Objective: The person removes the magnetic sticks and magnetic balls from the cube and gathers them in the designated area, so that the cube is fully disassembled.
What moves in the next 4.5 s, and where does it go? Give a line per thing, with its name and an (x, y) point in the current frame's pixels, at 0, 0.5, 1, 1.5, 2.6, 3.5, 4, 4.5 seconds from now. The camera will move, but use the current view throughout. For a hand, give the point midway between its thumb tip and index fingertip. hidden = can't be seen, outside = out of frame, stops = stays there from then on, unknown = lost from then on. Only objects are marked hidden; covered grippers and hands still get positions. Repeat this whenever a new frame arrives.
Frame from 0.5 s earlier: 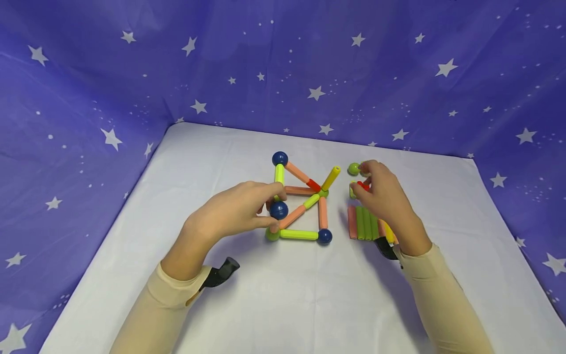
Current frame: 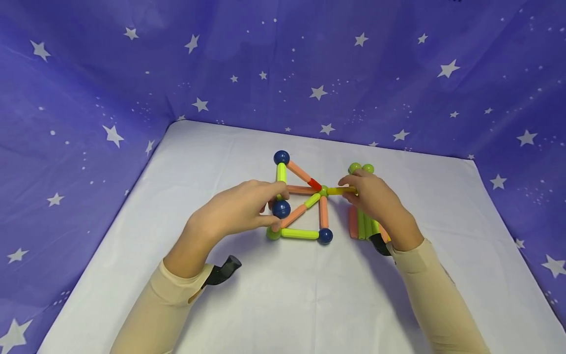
long yellow magnetic stick: (341, 191) (340, 215) (366, 214) (405, 224) stops
long pink magnetic stick: (300, 172) (300, 172) (300, 172) (300, 172) (300, 172) (295, 182) (340, 175) (400, 204)
right hand: (341, 194) (340, 220) (369, 223) (404, 226) (333, 182) (290, 183) (332, 169) (397, 194)

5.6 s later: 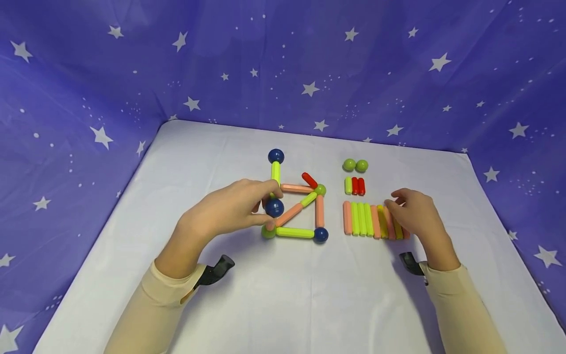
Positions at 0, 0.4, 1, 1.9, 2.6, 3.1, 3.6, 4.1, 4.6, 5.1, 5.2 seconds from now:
short red magnetic stick: (310, 180) (310, 180) (306, 184) (371, 183) (366, 187) (369, 187) stops
magnetic stick-and-ball cube frame: (295, 207) (295, 207) (295, 207) (295, 207) (295, 207) (295, 207) (289, 203) (290, 199) (271, 213) (278, 215) (277, 215)
dark blue magnetic ball: (274, 207) (274, 207) (274, 207) (274, 207) (274, 207) (274, 207) (273, 209) (276, 210) (304, 210) (313, 218) (314, 218)
long pink magnetic stick: hidden hidden hidden hidden hidden hidden hidden hidden (276, 218) (285, 226) (285, 226)
long lime green magnetic stick: (276, 177) (276, 177) (276, 177) (276, 177) (276, 177) (276, 177) (276, 180) (271, 182) (271, 207) (281, 214) (278, 213)
short red magnetic stick: hidden hidden hidden hidden hidden hidden hidden hidden (254, 223) (263, 231) (263, 231)
dark blue magnetic ball: (276, 156) (276, 156) (276, 156) (276, 156) (276, 156) (276, 156) (276, 157) (265, 158) (236, 202) (247, 209) (244, 208)
left hand: (275, 215) (275, 216) (273, 217) (273, 215) (273, 215) (272, 215) (255, 162) (264, 155) (244, 206) (256, 216) (255, 217)
right hand: (388, 199) (339, 184) (303, 188) (369, 182) (371, 185) (343, 182) (263, 213) (266, 212) (295, 213) (302, 221) (301, 222)

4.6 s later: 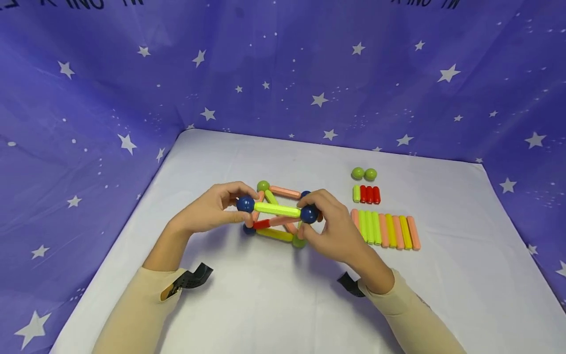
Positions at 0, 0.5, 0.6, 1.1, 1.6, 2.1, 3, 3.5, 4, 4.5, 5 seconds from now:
dark blue magnetic ball: (309, 213) (317, 221) (318, 222) (324, 224) (328, 219) (355, 193) (390, 175) (383, 175) stops
long pink magnetic stick: (282, 220) (290, 229) (290, 229) (290, 226) (296, 225) (345, 227) hidden hidden (415, 195) (427, 227) (420, 232)
short red magnetic stick: (261, 224) (268, 233) stops
dark blue magnetic ball: (245, 205) (255, 211) stops
left hand: (252, 208) (263, 218) stops
right hand: (300, 216) (307, 224) (305, 225) (309, 228) (315, 222) (342, 192) (386, 175) (381, 175) (401, 172) (420, 214) (418, 212)

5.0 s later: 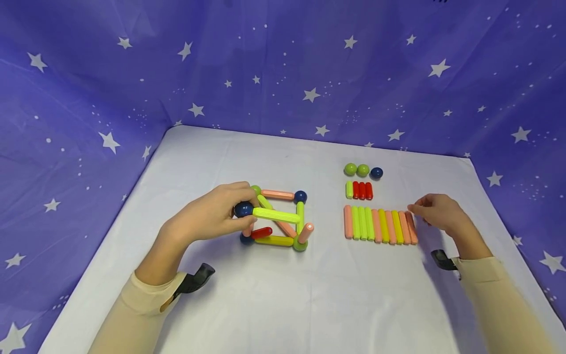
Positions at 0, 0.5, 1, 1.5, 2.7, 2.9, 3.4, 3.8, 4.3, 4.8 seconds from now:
long lime green magnetic stick: (276, 215) (275, 213) (268, 224) (266, 222) (415, 205) (421, 218) (416, 225) (415, 236) stops
long pink magnetic stick: (306, 233) (306, 233) (306, 233) (306, 233) (306, 233) (306, 233) (306, 233) (306, 233) (303, 234) (323, 251)
right hand: (410, 208) (284, 214) (268, 223) (264, 225) (415, 209) (423, 221) (416, 224) (407, 222) (302, 237) (324, 261)

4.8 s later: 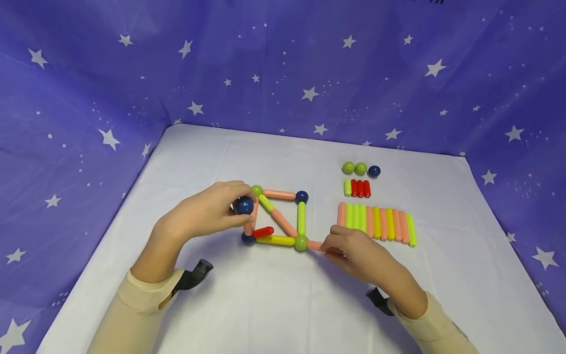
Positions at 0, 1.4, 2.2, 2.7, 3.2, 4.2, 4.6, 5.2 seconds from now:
long pink magnetic stick: (322, 247) (422, 228) (417, 228) stops
short red magnetic stick: (264, 232) (264, 232) (264, 232) (261, 233) (278, 250) (369, 188) stops
dark blue magnetic ball: (243, 206) (243, 206) (243, 206) (243, 206) (243, 206) (243, 206) (243, 206) (242, 222)
left hand: (251, 215) (254, 216) (251, 219) (254, 217) (251, 218) (247, 218) (245, 226) (248, 226)
right hand: (323, 257) (426, 229) (374, 209) (261, 238) (279, 253) (375, 192) unknown

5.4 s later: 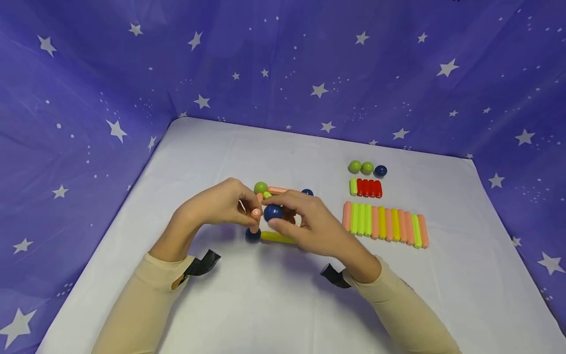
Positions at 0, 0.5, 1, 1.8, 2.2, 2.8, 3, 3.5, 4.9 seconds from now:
dark blue magnetic ball: (273, 213) (383, 167) (396, 175) (390, 170) stops
long pink magnetic stick: (255, 221) (255, 221) (255, 221) (255, 221) (255, 221) (255, 221) (257, 231) (264, 255) (429, 229)
left hand: (255, 225) (254, 225) (255, 225) (254, 225) (254, 225) (254, 233) (254, 237) stops
right hand: (266, 213) (375, 167) (393, 176) (392, 170) (396, 166) (296, 196) (251, 231) (263, 259) (434, 226)

